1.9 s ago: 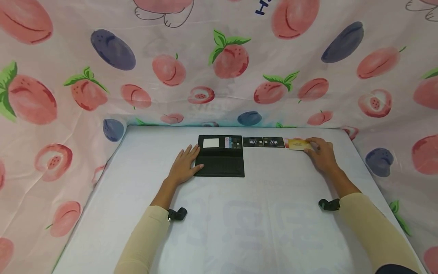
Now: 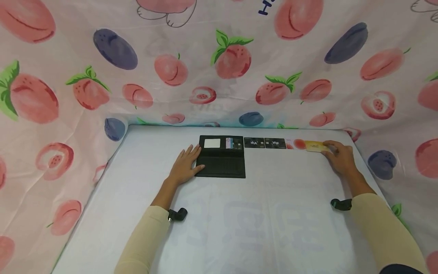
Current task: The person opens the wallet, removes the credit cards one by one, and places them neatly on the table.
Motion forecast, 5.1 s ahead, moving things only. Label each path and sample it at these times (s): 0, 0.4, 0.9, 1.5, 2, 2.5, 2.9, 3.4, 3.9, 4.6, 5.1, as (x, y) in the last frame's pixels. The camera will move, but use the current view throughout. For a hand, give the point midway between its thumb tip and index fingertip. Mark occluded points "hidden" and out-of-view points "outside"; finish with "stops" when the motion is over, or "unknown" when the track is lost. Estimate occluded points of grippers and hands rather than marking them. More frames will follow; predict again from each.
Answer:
right hand: (324, 147) (326, 146) (323, 145) (323, 145) (323, 145) (323, 144) (322, 144) (323, 144) (313, 146) (290, 151) (280, 155)

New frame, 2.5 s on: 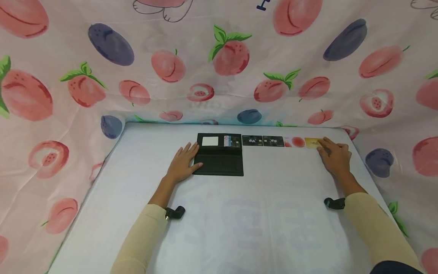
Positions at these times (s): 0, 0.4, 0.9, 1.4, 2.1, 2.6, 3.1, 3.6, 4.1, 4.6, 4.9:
right hand: (321, 142) (320, 142) (321, 142) (311, 144) (289, 149) (278, 153) (270, 156) (259, 159) (250, 163) (242, 163) (241, 161)

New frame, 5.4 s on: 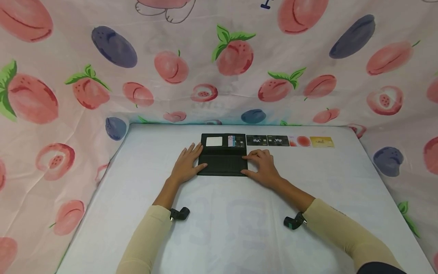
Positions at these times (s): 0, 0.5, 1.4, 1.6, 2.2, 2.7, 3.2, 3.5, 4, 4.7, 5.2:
plain black chip card: hidden hidden hidden hidden (242, 164) (243, 164) (245, 164) (246, 164) (252, 164) (258, 158) (258, 155)
right hand: (243, 164) (243, 164) (244, 163) (245, 163) (250, 164) (250, 164) (249, 165) (249, 165) (255, 165) (262, 158) (263, 155)

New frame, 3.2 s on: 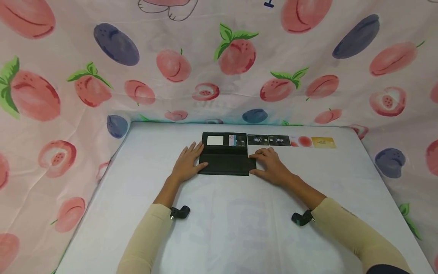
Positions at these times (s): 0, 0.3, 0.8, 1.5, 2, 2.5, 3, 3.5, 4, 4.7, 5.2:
plain black chip card: (246, 164) (247, 165) (253, 165) (258, 159) (258, 156) (257, 153) stops
right hand: (250, 164) (250, 164) (256, 164) (263, 158) (264, 155) (264, 154) (263, 154) (264, 154) (264, 154) (264, 153) (261, 150)

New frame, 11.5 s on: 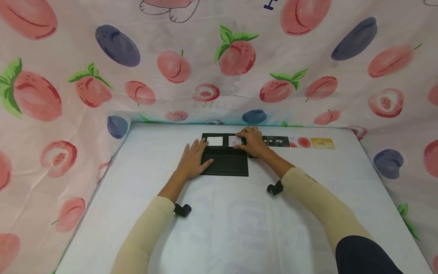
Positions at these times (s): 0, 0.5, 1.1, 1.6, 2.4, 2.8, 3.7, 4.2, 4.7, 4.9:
pale lavender card: (235, 141) (236, 141) (238, 141) (241, 141) (255, 143) (264, 145) (275, 150) (278, 152) stops
right hand: (236, 141) (236, 140) (240, 140) (247, 141) (261, 144) (269, 146) (280, 151) (283, 152) stops

